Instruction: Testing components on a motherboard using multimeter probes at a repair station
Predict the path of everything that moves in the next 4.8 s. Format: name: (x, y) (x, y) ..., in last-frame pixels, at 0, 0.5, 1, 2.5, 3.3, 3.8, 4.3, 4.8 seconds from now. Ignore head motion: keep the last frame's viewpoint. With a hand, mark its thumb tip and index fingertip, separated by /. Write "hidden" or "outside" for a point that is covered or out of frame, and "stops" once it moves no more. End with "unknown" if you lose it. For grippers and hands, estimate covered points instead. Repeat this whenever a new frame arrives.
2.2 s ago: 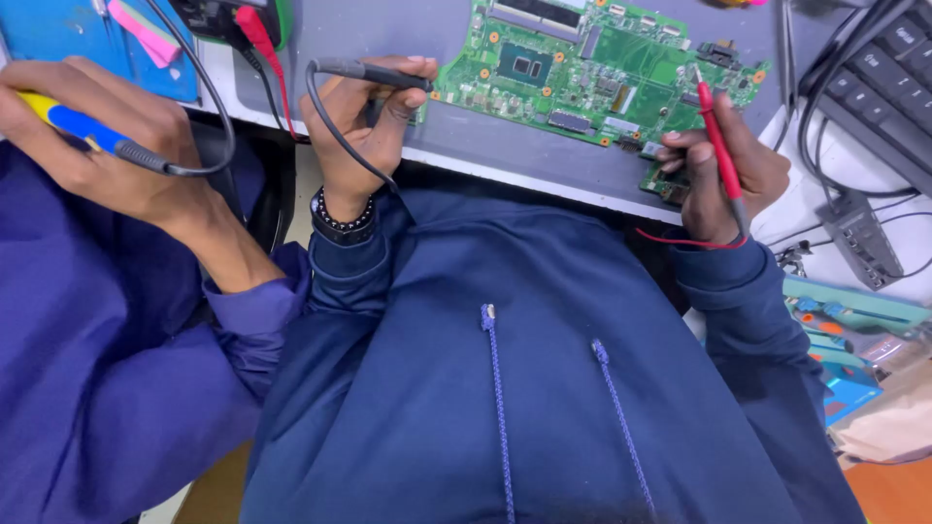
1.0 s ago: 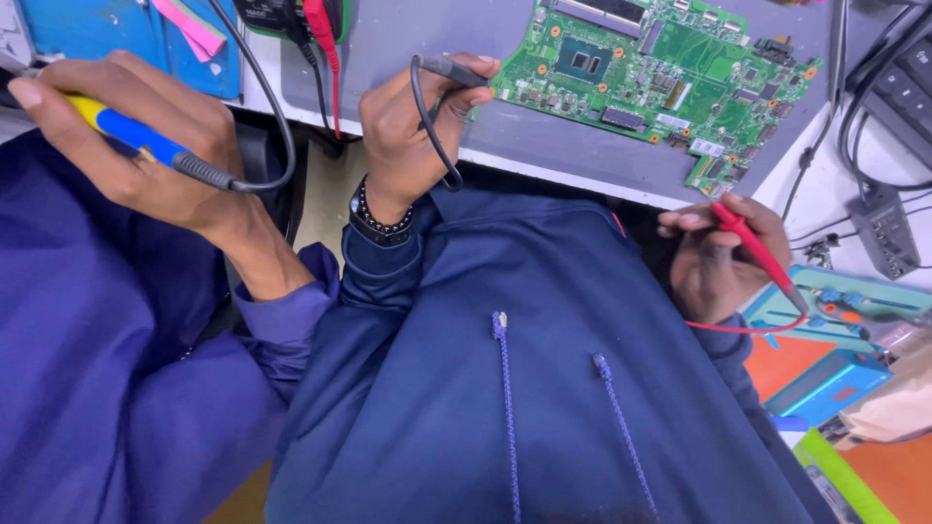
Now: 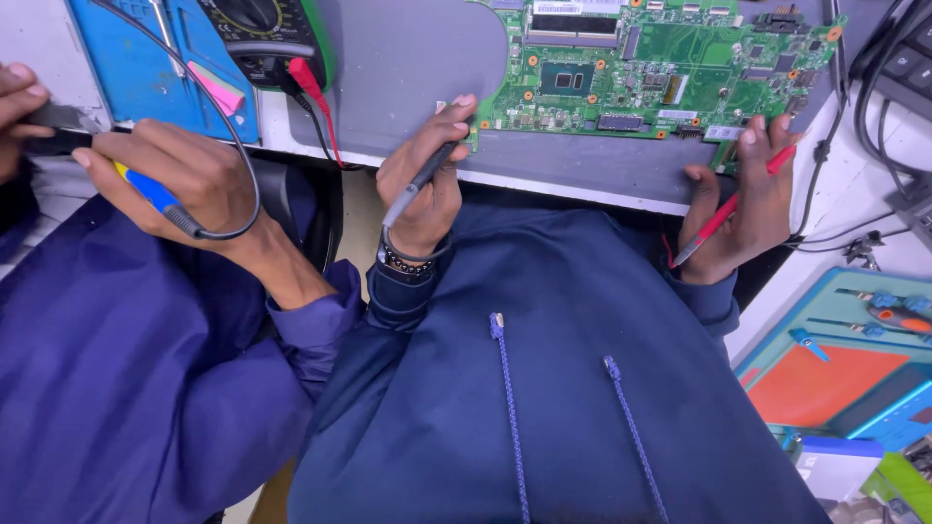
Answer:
green laptop motherboard: (655, 68) (632, 79) stops
red multimeter probe: (727, 210) (741, 168) (622, 125) (597, 131) (590, 114) (577, 152) stops
black multimeter probe: (422, 176) (416, 144) (416, 152) (415, 158) (404, 146) (406, 153) stops
right hand: (710, 155)/(750, 136) (765, 177)/(780, 86) (559, 91)/(572, 84) (536, 87)/(563, 104) (543, 83)/(550, 81) (538, 111)/(554, 119) stops

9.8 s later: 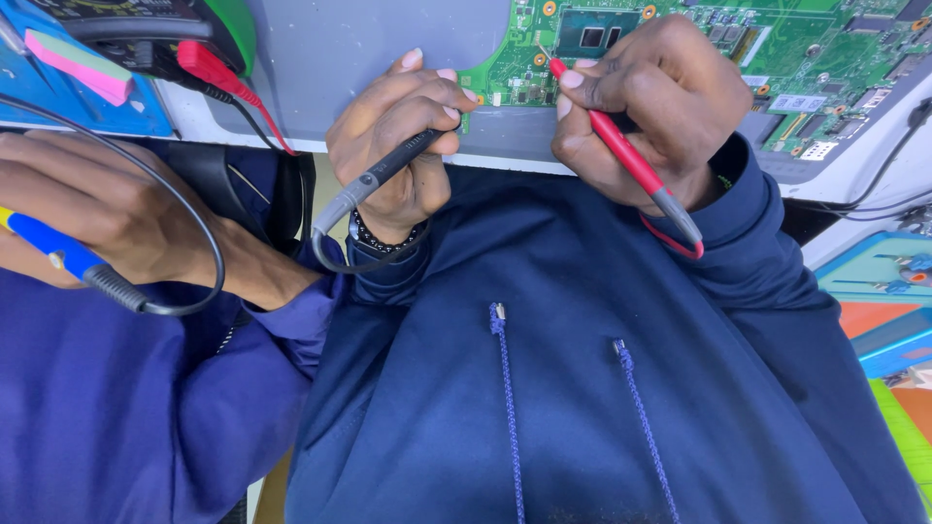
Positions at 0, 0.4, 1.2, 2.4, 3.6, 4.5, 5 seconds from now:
red multimeter probe: (622, 147) (621, 146) (623, 149) (619, 145) (618, 148) (625, 164) (587, 187)
right hand: (564, 86)/(583, 99) (564, 84)/(584, 97) (566, 90)/(586, 99) (563, 84)/(584, 98) (561, 89)/(583, 102) (569, 115)/(583, 119) (544, 145)/(569, 155)

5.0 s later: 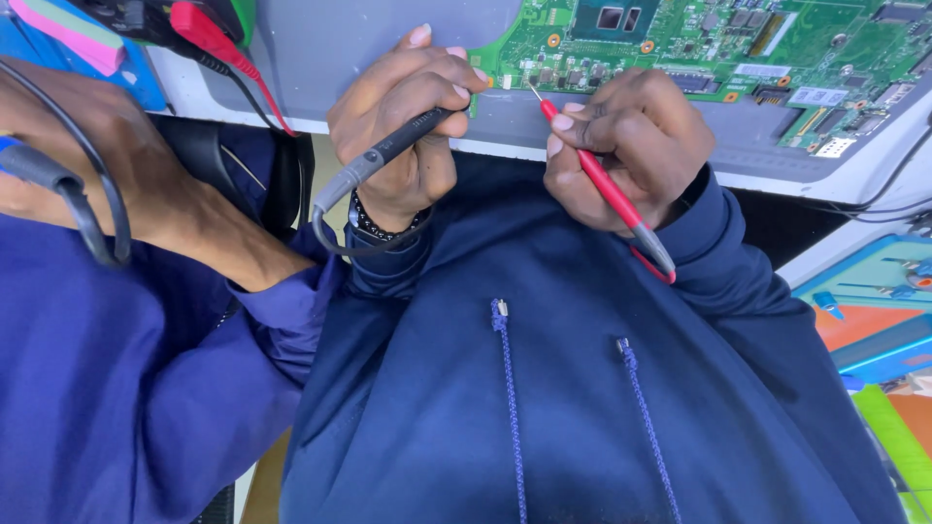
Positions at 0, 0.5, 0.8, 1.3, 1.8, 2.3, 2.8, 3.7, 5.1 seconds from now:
red multimeter probe: (600, 178) (597, 173) (597, 172) (592, 171) (592, 172) (584, 176) (580, 184) (624, 35) (616, 40)
right hand: (557, 133)/(582, 144) (553, 127)/(579, 137) (554, 124)/(578, 138) (548, 128)/(573, 136) (548, 126)/(573, 138) (543, 128)/(559, 135) (541, 141)/(548, 135) (563, 46)/(575, 52) (558, 53)/(562, 56)

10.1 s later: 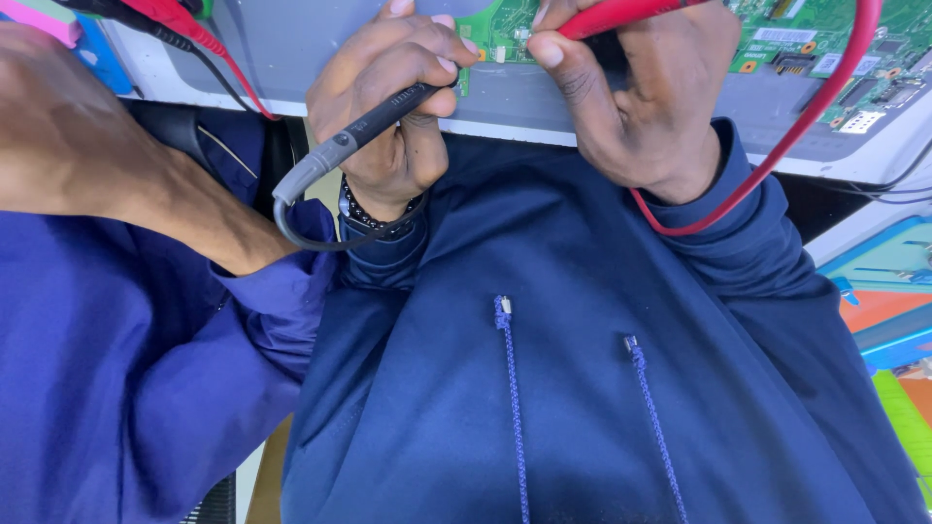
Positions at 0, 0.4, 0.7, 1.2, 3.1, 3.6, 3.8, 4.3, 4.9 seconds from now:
red multimeter probe: (612, 13) (608, 15) (612, 13) (607, 17) (906, 116) (927, 143) outside (926, 229) (778, 43)
black multimeter probe: (364, 128) (362, 128) (361, 129) (363, 132) (346, 138) (353, 104) (356, 89) (363, 54) (402, 84)
left hand: (435, 98)/(447, 73) (432, 101)/(445, 74) (433, 98)/(445, 73) (435, 98)/(446, 75) (418, 141)/(434, 112) (406, 90)/(394, 95) (390, 19)/(371, 50) (412, 65)/(439, 56) (452, 78)/(464, 53)
right hand: (550, 29)/(549, 32) (547, 30)/(547, 31) (547, 32)/(555, 36) (549, 33)/(553, 36) (772, 52)/(844, 68) unknown

